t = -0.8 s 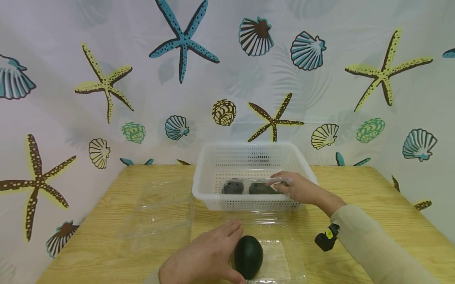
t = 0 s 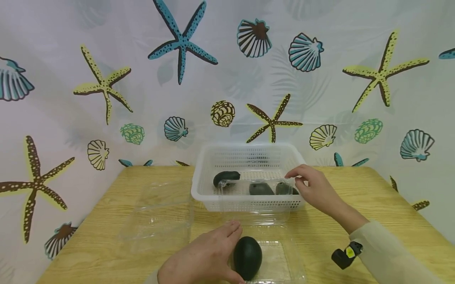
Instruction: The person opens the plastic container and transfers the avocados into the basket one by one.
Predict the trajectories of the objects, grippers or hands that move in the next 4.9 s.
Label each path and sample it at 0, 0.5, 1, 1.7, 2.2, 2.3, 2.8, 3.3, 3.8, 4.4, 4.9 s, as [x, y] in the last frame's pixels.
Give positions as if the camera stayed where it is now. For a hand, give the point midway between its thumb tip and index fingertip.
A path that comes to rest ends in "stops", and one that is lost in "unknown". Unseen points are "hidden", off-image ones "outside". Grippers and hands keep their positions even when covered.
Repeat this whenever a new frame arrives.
dark green avocado: [247, 257] [247, 257] [247, 257] [247, 257] [247, 257] [247, 257] [245, 257] [251, 258] [254, 259] [257, 260] [262, 261]
right hand: [290, 177] [296, 184] [298, 192] [275, 219] [259, 242] [256, 245] [249, 247] [248, 248] [245, 250] [247, 255] [250, 256]

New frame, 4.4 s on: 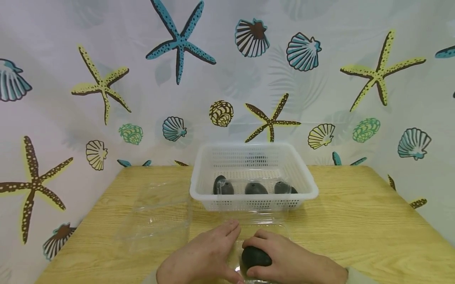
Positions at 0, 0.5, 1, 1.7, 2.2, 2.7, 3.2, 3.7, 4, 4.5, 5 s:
dark green avocado: [256, 259] [260, 260] [267, 255] [281, 243] [290, 236] [304, 223] [308, 205] [307, 193] [303, 185] [300, 179] [293, 176]
right hand: [245, 254] [249, 255] [254, 250] [266, 238] [275, 230] [287, 215] [292, 197] [291, 183] [289, 177] [288, 172] [280, 172]

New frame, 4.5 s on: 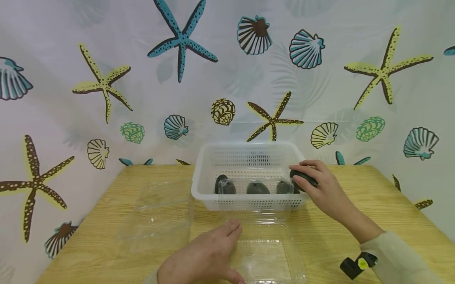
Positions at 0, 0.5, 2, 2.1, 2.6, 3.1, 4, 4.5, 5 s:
dark green avocado: [303, 179] [295, 176] [293, 180] [293, 180] [291, 181] [281, 184] stops
right hand: [291, 172] [283, 171] [286, 176] [286, 176] [283, 174] [287, 178] [304, 197] [297, 217] [276, 239]

